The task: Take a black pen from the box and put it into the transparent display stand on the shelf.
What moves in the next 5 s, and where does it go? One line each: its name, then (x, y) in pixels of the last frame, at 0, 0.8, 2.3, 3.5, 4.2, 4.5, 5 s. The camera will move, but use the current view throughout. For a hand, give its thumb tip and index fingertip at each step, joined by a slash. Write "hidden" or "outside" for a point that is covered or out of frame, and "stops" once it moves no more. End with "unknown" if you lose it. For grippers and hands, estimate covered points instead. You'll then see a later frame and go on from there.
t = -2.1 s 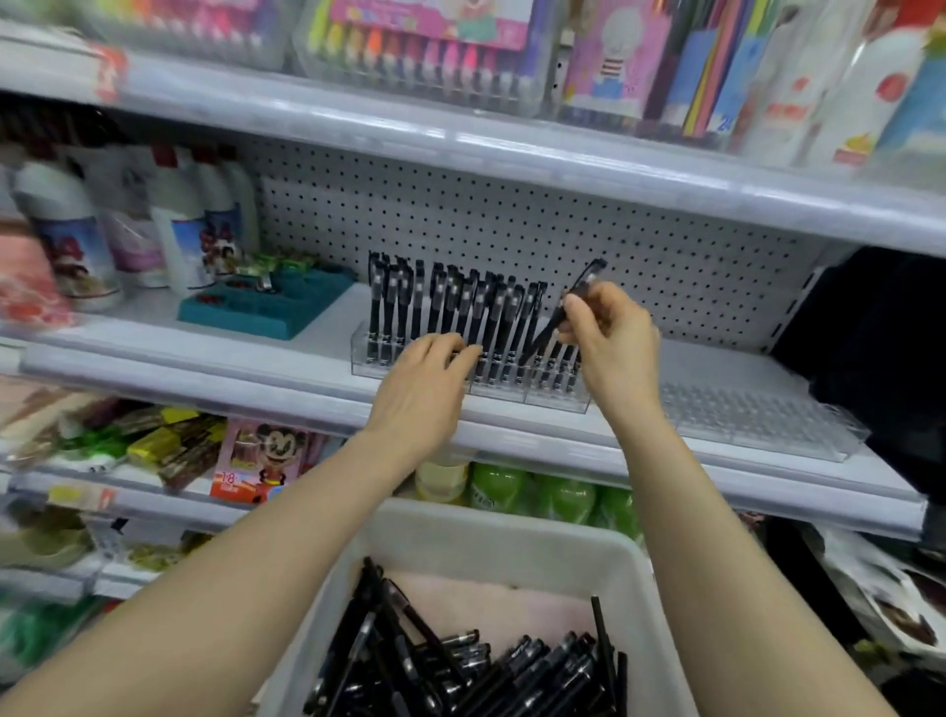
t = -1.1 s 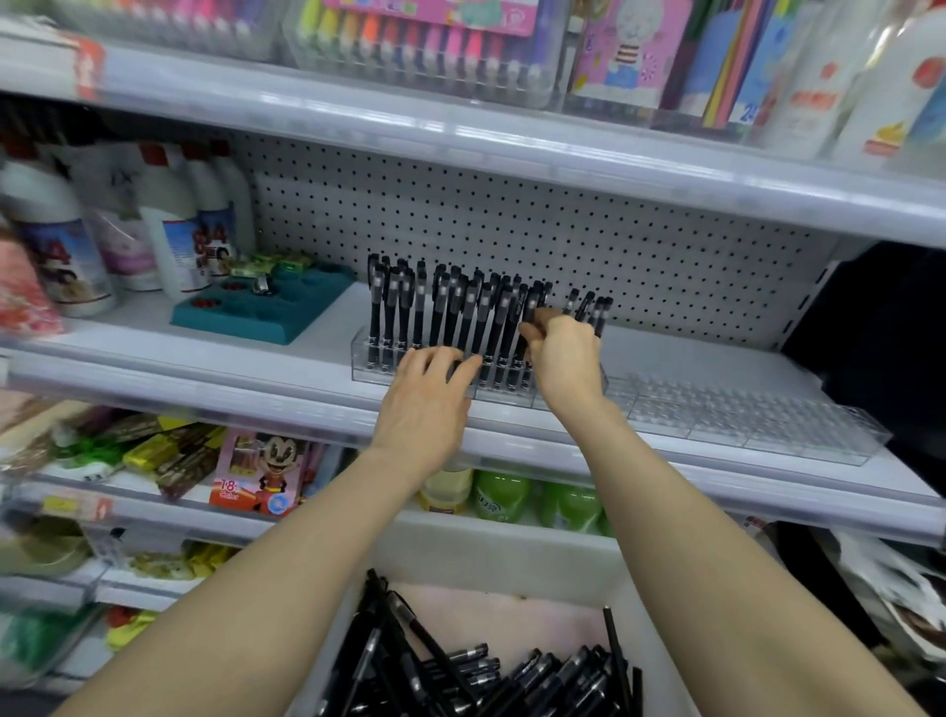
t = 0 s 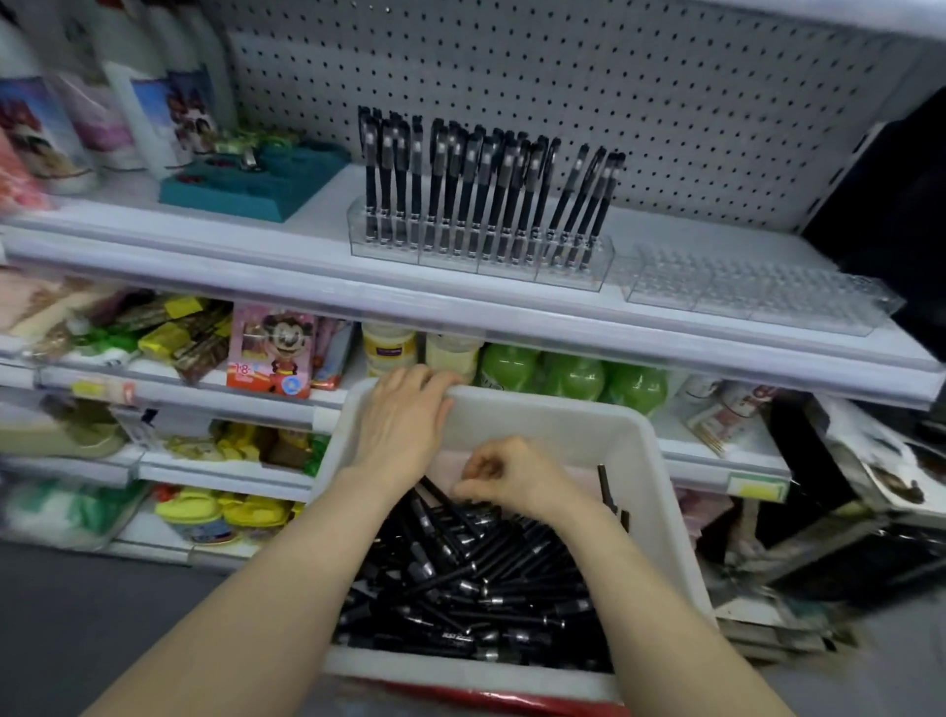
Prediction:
black pen: hidden (545, 370) (553, 202) hidden hidden hidden hidden
black pen: hidden hidden hidden hidden (525, 415) (587, 331) (595, 167)
left hand: (447, 397)/(453, 383) (459, 356)/(468, 337) (496, 275)/(500, 227) (456, 398)/(462, 383) (458, 397)/(468, 377) (473, 361)/(474, 368) (501, 275)/(501, 221)
right hand: (452, 493)/(466, 486) (544, 371)/(540, 380) (544, 206)/(544, 220) (484, 494)/(483, 488) (536, 400)/(544, 391) (594, 295)/(591, 288) (613, 129)/(615, 130)

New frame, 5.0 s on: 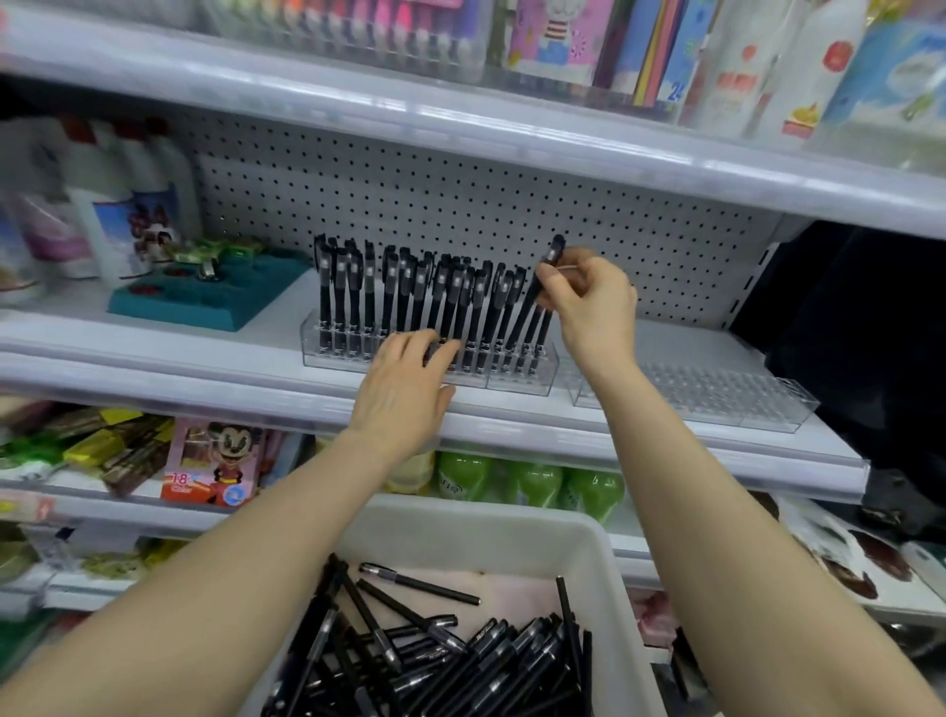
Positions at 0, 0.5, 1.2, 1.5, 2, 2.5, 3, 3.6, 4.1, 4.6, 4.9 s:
black pen: (534, 293) (507, 315) hidden hidden hidden hidden hidden hidden hidden hidden hidden
black pen: (420, 584) (420, 584) (420, 584) (420, 584) (416, 587) (538, 415) (551, 288) (523, 316) (525, 317) hidden hidden
left hand: (452, 385)/(451, 334) (450, 388)/(450, 341) (414, 481)/(422, 461) (404, 507)/(408, 488) (407, 507)/(407, 491) (444, 430)/(451, 408) (482, 373)/(478, 332) (479, 381)/(473, 343) (482, 375)/(478, 333) (424, 490)/(429, 467) (406, 512)/(417, 486)
right hand: (546, 264)/(549, 262) (510, 302)/(516, 299) (497, 395)/(494, 396) (436, 551)/(434, 556) (436, 596)/(428, 589) (539, 428)/(540, 426) (547, 292)/(543, 299) (519, 326)/(524, 329) (520, 331)/(521, 341) (489, 445)/(486, 440) (441, 648)/(434, 634)

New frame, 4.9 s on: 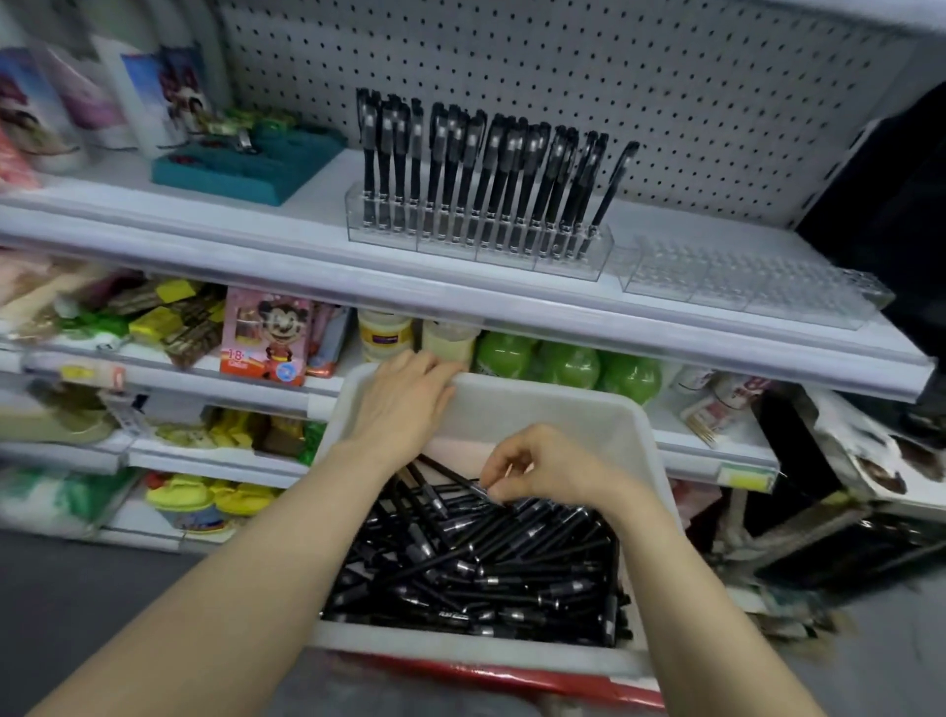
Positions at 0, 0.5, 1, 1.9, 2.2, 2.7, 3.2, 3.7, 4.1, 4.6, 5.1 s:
black pen: hidden hidden (537, 488) (665, 138) (617, 154) (599, 190) (598, 197) hidden hidden hidden hidden
black pen: hidden hidden hidden hidden hidden hidden hidden hidden (507, 468) (519, 403) (602, 256)
left hand: (451, 383)/(461, 362) (452, 381)/(460, 365) (449, 384)/(458, 368) (528, 243)/(526, 201) (522, 257)/(521, 217) (522, 261)/(519, 219) (517, 258)/(526, 208) (471, 391)/(477, 371) (473, 382)/(477, 371) (507, 402)/(511, 393) (546, 293)/(544, 291)
right hand: (485, 497)/(479, 485) (482, 522)/(478, 485) (523, 471)/(521, 454) (669, 111)/(675, 96) (626, 134)/(629, 122) (598, 181)/(599, 182) (604, 201)/(608, 196) (530, 379)/(524, 376) (508, 474)/(512, 467) (524, 401)/(525, 409) (603, 250)/(608, 252)

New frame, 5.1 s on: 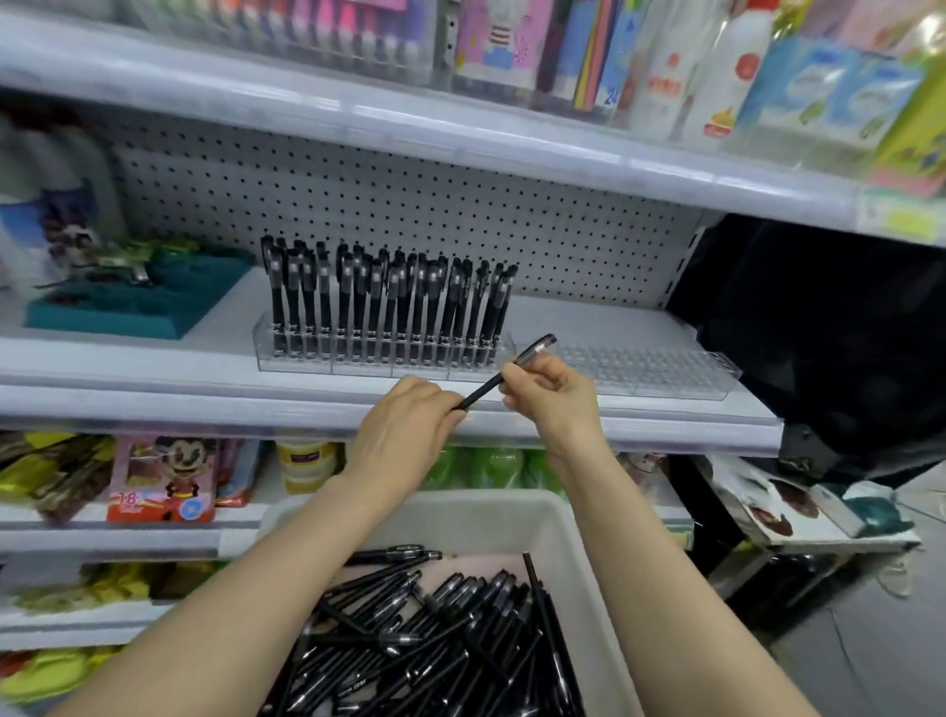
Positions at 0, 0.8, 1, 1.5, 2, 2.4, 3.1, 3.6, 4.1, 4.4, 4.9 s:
black pen: (506, 373) (501, 312) (502, 312) hidden hidden hidden hidden hidden hidden hidden hidden
black pen: hidden hidden hidden hidden hidden (413, 570) (430, 435) (372, 283) (269, 292) stops
left hand: (460, 410)/(458, 406) (438, 375)/(435, 340) (438, 374)/(435, 340) (413, 411)/(418, 380) (381, 505)/(389, 486) (380, 508)/(389, 487) (409, 444)/(403, 442) (258, 348)/(258, 316) (244, 346)/(257, 330) (244, 348)/(255, 331) (237, 350)/(255, 333)
right hand: (505, 369)/(509, 370) (505, 311)/(501, 313) (505, 312)/(506, 317) (509, 345)/(509, 337) (422, 554)/(416, 546) (421, 574)/(419, 568) (447, 439)/(444, 425) (370, 302)/(371, 303) (272, 296)/(279, 304) (271, 297)/(278, 305) (270, 312)/(277, 318)

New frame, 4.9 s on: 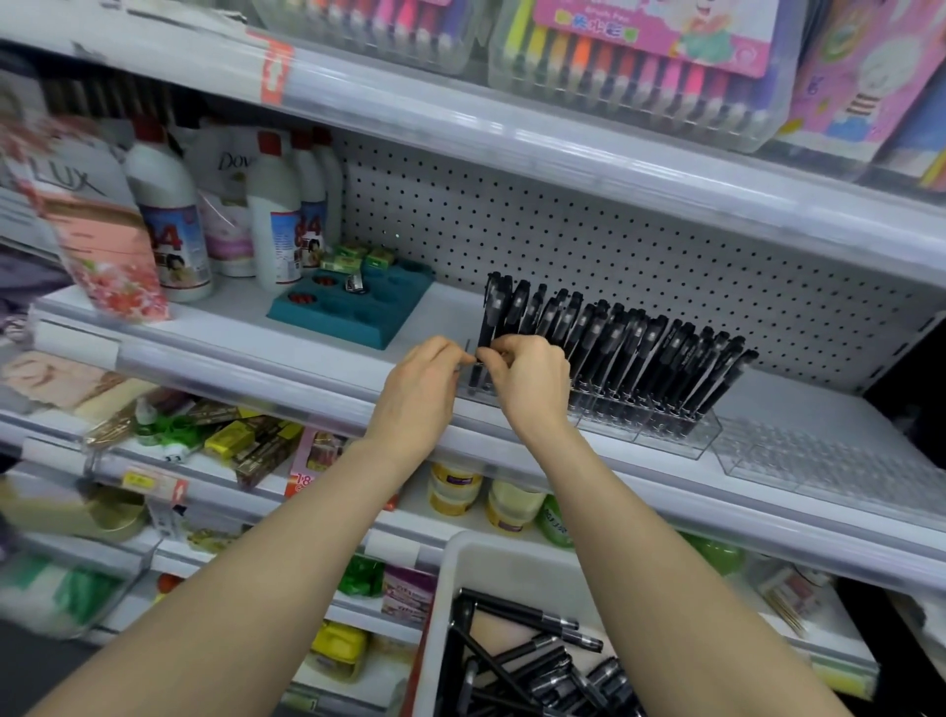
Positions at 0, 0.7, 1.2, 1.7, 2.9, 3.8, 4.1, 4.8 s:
black pen: (541, 627) (541, 627) (549, 628) (615, 529) (503, 331) hidden hidden hidden
black pen: (519, 608) (519, 608) (519, 608) (519, 608) (519, 608) (546, 616) (538, 615) (605, 570)
left hand: (449, 376)/(466, 363) (525, 525)/(534, 508) (527, 571)/(539, 537) (531, 529)/(540, 518) (443, 383)/(469, 362) (534, 568)/(545, 524) (518, 570)/(536, 535) (585, 581)/(585, 546)
right hand: (484, 345)/(485, 350) (578, 508)/(575, 516) (571, 649)/(566, 630) (622, 520)/(626, 509) (510, 325)/(516, 326) (574, 625)/(565, 613) (557, 647)/(561, 632) (617, 585)/(617, 577)

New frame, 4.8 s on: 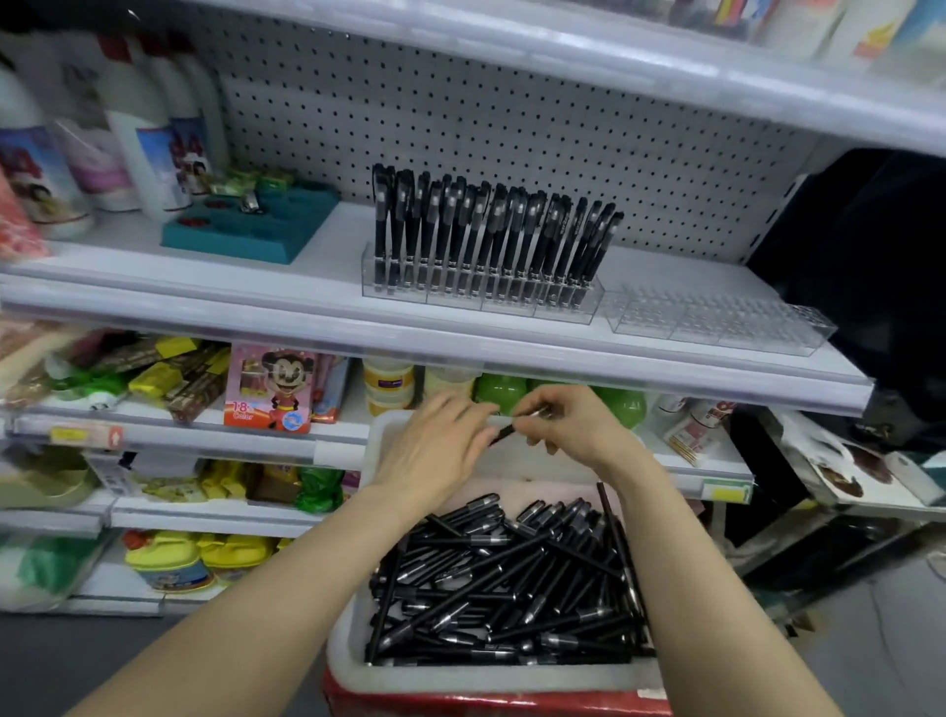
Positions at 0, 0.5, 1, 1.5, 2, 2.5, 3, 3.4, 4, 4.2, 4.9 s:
black pen: (514, 424) (495, 318) (433, 200) (421, 231) hidden hidden hidden hidden hidden hidden hidden
black pen: hidden hidden hidden hidden hidden hidden (510, 518) (520, 434) (462, 200) (444, 208) (433, 228)
left hand: (489, 426)/(492, 403) (439, 325)/(441, 305) (359, 281)/(378, 256) (355, 286)/(377, 258) (373, 292)/(389, 257) (469, 435)/(469, 408) (466, 428)/(467, 414) (470, 425)/(475, 401) (370, 285)/(389, 247) (370, 290)/(390, 256) (365, 299)/(390, 261)
right hand: (518, 427)/(517, 420) (508, 307)/(506, 299) (431, 189)/(440, 189) (414, 227)/(418, 232) (444, 256)/(443, 255) (536, 435)/(520, 427) (507, 524)/(512, 520) (536, 395)/(537, 397) (475, 175)/(475, 186) (447, 179)/(449, 189) (430, 207)/(438, 217)

